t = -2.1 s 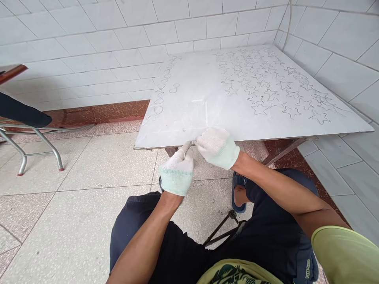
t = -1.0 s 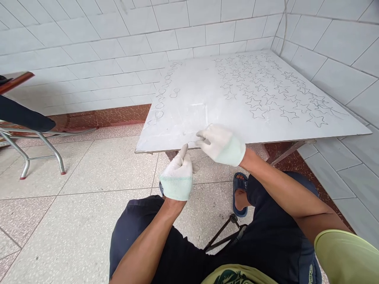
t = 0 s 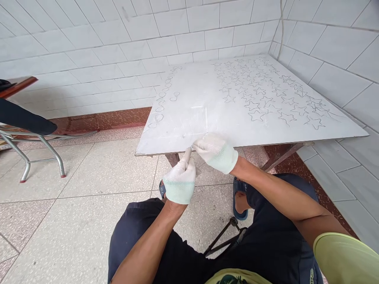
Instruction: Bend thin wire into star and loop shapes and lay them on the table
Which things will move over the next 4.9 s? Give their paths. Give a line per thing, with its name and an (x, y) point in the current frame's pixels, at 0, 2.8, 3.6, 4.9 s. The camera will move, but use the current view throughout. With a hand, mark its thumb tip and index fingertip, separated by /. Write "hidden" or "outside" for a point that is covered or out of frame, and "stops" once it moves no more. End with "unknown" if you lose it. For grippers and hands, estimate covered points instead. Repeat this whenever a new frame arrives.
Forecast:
thin wire piece: (192, 148) (188, 156) stops
left hand: (188, 160)/(186, 149) (185, 152)/(183, 169) (182, 152)/(181, 159) (184, 157)/(180, 160)
right hand: (194, 146)/(197, 151) (185, 168)/(195, 170) (198, 157)/(200, 162) unknown

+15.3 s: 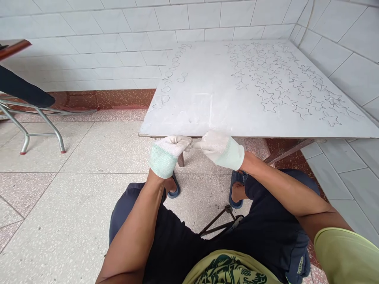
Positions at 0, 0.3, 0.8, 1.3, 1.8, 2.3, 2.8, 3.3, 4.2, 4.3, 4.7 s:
thin wire piece: (192, 144) (192, 140) (196, 145) (193, 144) (194, 144) (196, 139) (196, 138) (194, 136) stops
left hand: (190, 140)/(188, 150) (183, 132)/(186, 138) (194, 143)/(192, 150) unknown
right hand: (199, 145)/(194, 148) (201, 142)/(195, 147) (200, 146)/(202, 153) (200, 143)/(201, 146) (203, 140)/(204, 145) (201, 135)/(198, 143) (195, 131)/(192, 140) (198, 129)/(193, 130) (197, 137)/(195, 144) (196, 139)/(193, 145) (198, 141)/(194, 143)

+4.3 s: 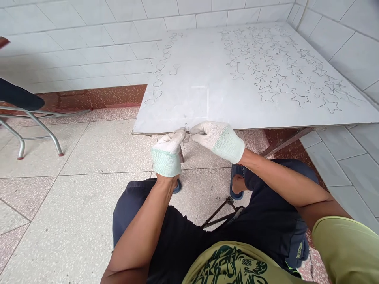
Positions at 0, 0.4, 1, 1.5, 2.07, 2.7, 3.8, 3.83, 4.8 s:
thin wire piece: (187, 132) (188, 132) (188, 132) (187, 132) (186, 136) (194, 137) (195, 134) (195, 135) (188, 123)
right hand: (191, 135)/(188, 140) (193, 136)/(190, 139) (190, 135)/(187, 138) (192, 136)/(193, 145) (185, 139)/(186, 147) (197, 133)/(196, 139) (196, 132)/(198, 141) (196, 132)/(198, 141) (194, 134)/(195, 142)

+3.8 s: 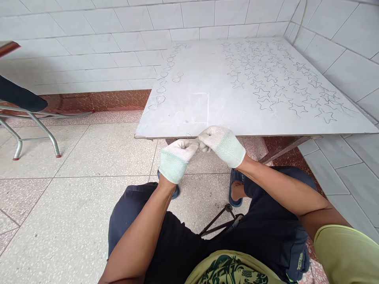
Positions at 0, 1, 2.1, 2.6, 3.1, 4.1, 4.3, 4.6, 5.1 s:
thin wire piece: (197, 140) (191, 129) (197, 132) stops
right hand: (198, 138)/(200, 147) (196, 139)/(197, 148) (199, 141)/(202, 150) (201, 143)/(206, 151) (202, 137)/(200, 143) (199, 136)/(202, 143) (199, 137)/(201, 144) (197, 138)/(198, 144) (198, 135)/(201, 141)

